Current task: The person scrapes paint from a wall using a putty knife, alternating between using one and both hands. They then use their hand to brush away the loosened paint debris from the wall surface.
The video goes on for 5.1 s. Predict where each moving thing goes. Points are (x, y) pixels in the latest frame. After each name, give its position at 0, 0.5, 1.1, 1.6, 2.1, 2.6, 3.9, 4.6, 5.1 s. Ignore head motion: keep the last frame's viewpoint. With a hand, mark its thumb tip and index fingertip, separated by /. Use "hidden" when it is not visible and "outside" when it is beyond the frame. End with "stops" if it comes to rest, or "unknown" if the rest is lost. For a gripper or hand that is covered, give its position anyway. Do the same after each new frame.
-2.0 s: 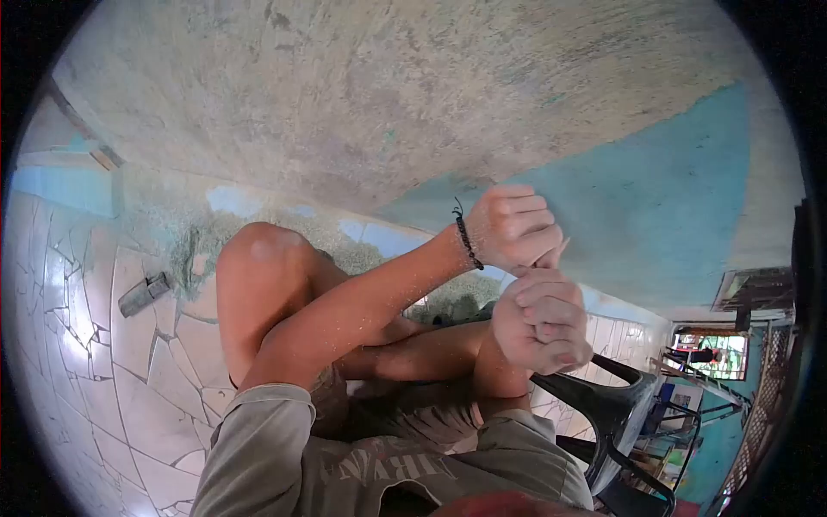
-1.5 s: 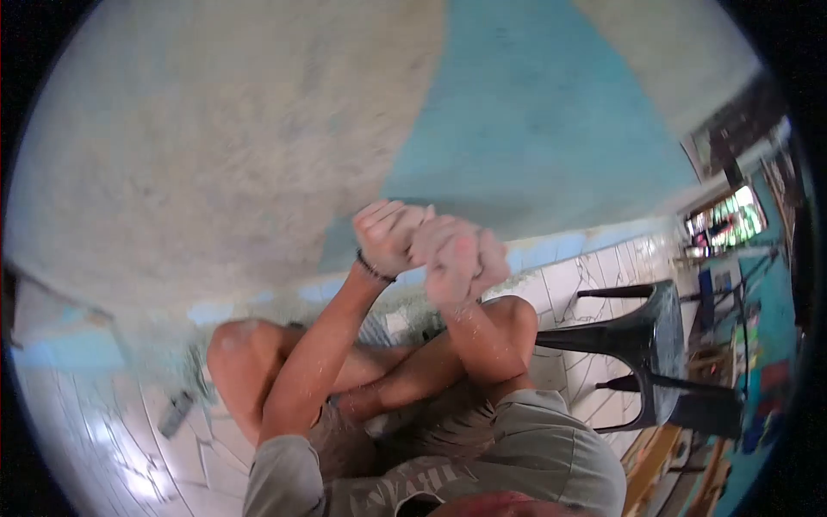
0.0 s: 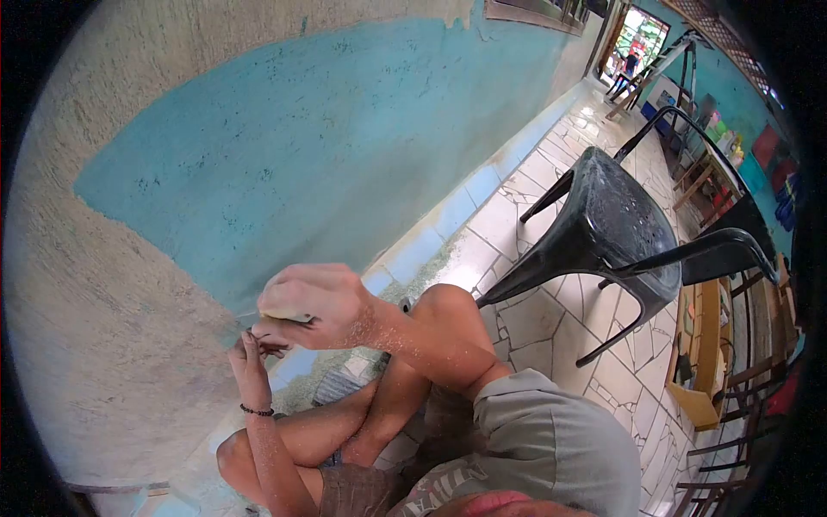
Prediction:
putty knife with cream handle: (265, 323) (258, 338) (240, 343) (239, 349) (237, 342) (243, 342) (235, 348) (190, 365) (230, 347)
left hand: (241, 328)/(266, 334) (229, 331)/(253, 339) (230, 332)/(267, 330) (231, 332)/(265, 341) (231, 335)/(262, 346) (231, 337)/(265, 336) (227, 347)/(256, 342) (224, 350)/(255, 338) (224, 353)/(248, 345)
right hand: (261, 328)/(268, 304) (241, 374)/(260, 367) (233, 384)/(256, 382) (231, 370)/(243, 374) (230, 371)/(249, 372) (236, 380)/(257, 376) (224, 379)/(246, 375) (208, 397)/(218, 391) (229, 392)/(236, 391)

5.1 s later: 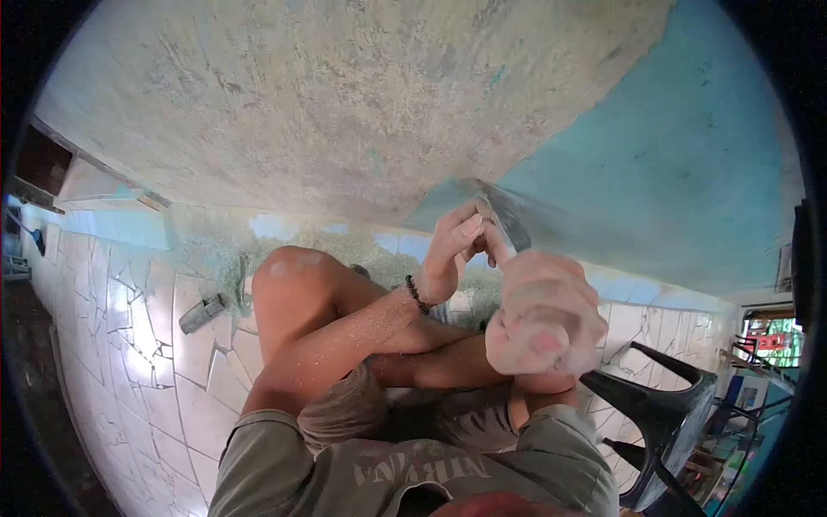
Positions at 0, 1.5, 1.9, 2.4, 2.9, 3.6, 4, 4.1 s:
putty knife with cream handle: (517, 238) (496, 236) (531, 257) (493, 251) (474, 242) (471, 228) (457, 227) (437, 225)
left hand: (471, 215)/(483, 229) (489, 235)/(481, 230) (469, 246)/(454, 228) (471, 238)/(458, 226) (472, 230)/(462, 219) (470, 226)/(460, 221) (474, 232)/(462, 227) (474, 232)/(462, 228)
right hand: (511, 307)/(510, 308) (506, 309)/(506, 323) (501, 310)/(497, 319) (486, 300)/(486, 304) (478, 279)/(479, 288) (484, 268)/(483, 267) (489, 272)/(484, 278) (481, 248)/(479, 261)

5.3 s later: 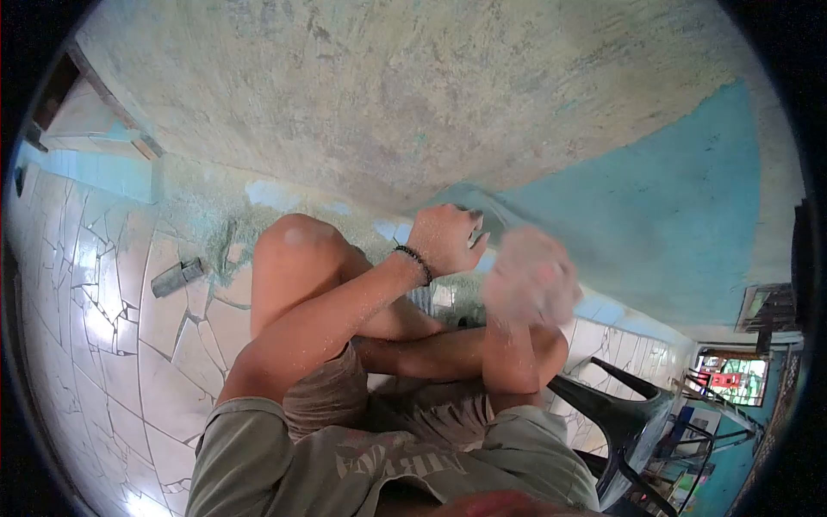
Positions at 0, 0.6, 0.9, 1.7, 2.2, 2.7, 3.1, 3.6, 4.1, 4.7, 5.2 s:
putty knife with cream handle: (508, 225) (500, 222) (507, 219) (586, 293) (534, 291) (475, 281) (528, 248) (491, 251) (496, 242) (506, 235) (520, 235)
left hand: (479, 240)/(468, 232) (482, 244)/(470, 237) (482, 250)/(471, 242) (481, 280)/(482, 266) (494, 256)/(496, 267) (505, 243)/(504, 247) (548, 222)/(541, 234) (502, 222)/(502, 236) (509, 215)/(513, 226) (517, 208)/(508, 220) (530, 206)/(523, 219)
right hand: (543, 266)/(509, 263) (521, 252)/(505, 258) (517, 258)/(517, 277) (579, 291)/(595, 280) (575, 323)/(588, 326) (472, 291)/(475, 278) (543, 233)/(528, 229) (505, 234)/(491, 232) (509, 223)/(490, 227) (525, 217)/(505, 219) (541, 214)/(522, 216)

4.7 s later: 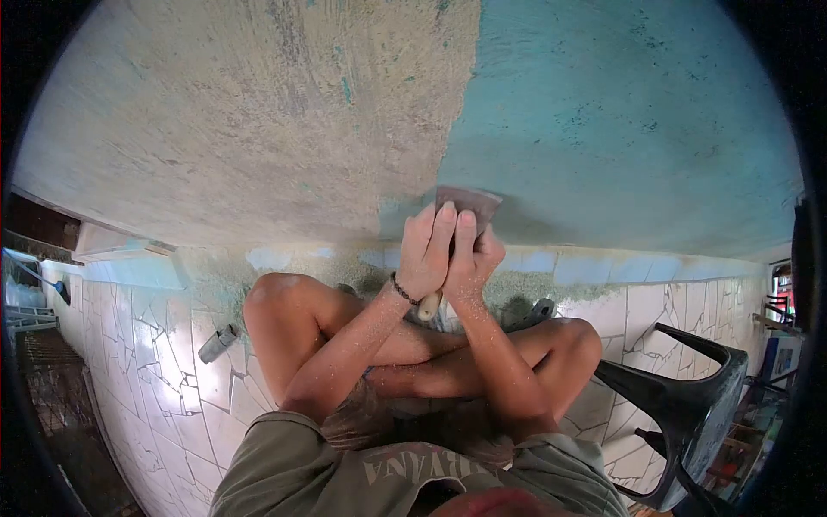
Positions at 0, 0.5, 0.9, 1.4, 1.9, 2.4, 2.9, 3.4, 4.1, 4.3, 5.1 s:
putty knife with cream handle: (454, 240) (462, 237) (453, 248) (453, 249) (449, 251) (450, 249) (448, 245) (442, 252) (444, 250) (439, 257) (437, 259)
right hand: (467, 212)/(454, 220) (475, 205)/(464, 212) (463, 225)/(451, 231) (466, 216)/(455, 225) (463, 219)/(452, 230) (463, 219)/(448, 230) (461, 211)/(445, 224) (455, 218)/(441, 227) (458, 217)/(443, 225) (456, 221)/(441, 235) (449, 225)/(437, 236)

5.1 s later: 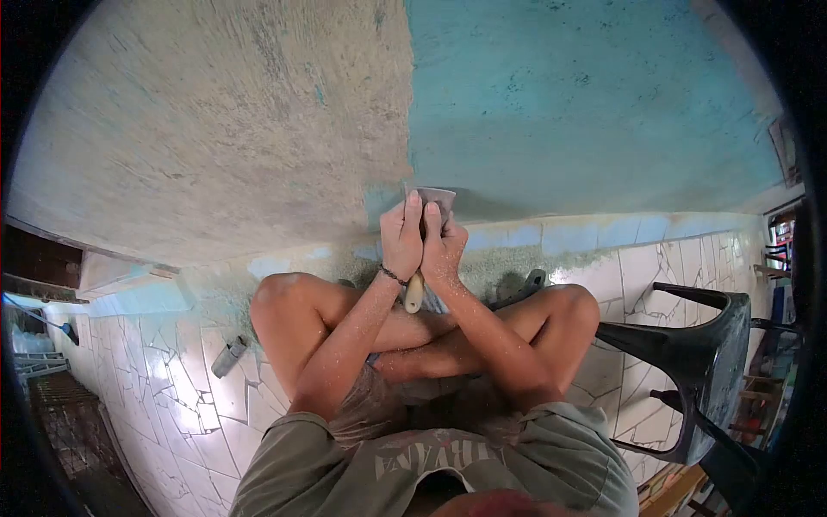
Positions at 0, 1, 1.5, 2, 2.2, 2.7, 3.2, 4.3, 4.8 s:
putty knife with cream handle: (423, 238) (428, 239) (427, 239) (427, 238) (434, 212) (427, 236) (424, 229) stops
left hand: (416, 193)/(431, 210) (419, 191)/(435, 209) (419, 193)/(435, 211) (420, 195)/(429, 215) (422, 162)/(434, 187) (420, 186)/(429, 209) (415, 183)/(423, 207) (409, 192)/(417, 217) (411, 185)/(422, 214)
right hand: (429, 206)/(421, 218) (438, 204)/(425, 221) (436, 206)/(425, 225) (438, 206)/(429, 221) (442, 175)/(433, 191) (436, 199)/(428, 216) (432, 199)/(425, 216) (427, 207)/(421, 226) (431, 196)/(422, 216)

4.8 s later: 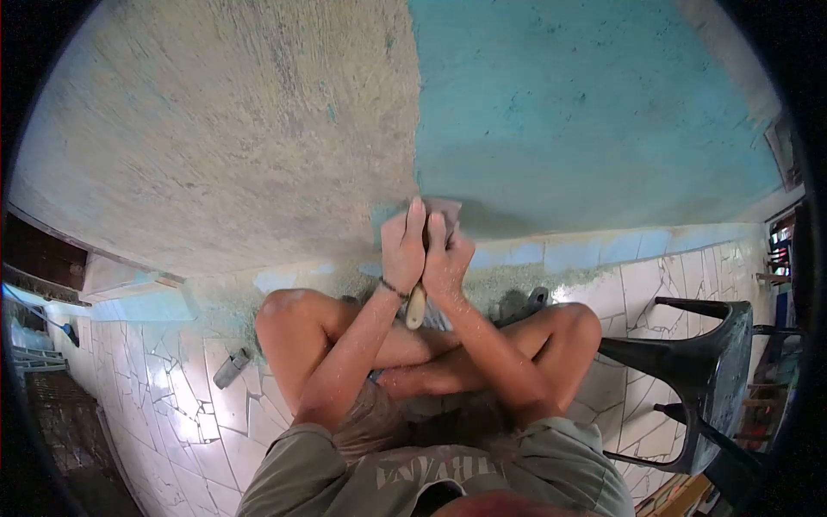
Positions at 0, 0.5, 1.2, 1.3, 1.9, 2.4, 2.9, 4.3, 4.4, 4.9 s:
putty knife with cream handle: (426, 248) (428, 248) (431, 249) (433, 248) (432, 256) (427, 252) (430, 239) (442, 250) stops
left hand: (417, 203)/(427, 231) (418, 198)/(425, 226) (418, 209)/(443, 219) (430, 223)/(448, 227) (426, 224)/(444, 231) (423, 217)/(442, 225) (429, 204)/(447, 215) (437, 217)/(454, 233) stops
right hand: (435, 213)/(427, 233) (435, 214)/(433, 229) (427, 249)/(419, 253) (431, 249)/(423, 251) (429, 254)/(421, 255) (424, 247)/(417, 250) (426, 238)/(417, 239) (444, 246)/(433, 252) (442, 241)/(432, 244) (442, 247)/(434, 249)

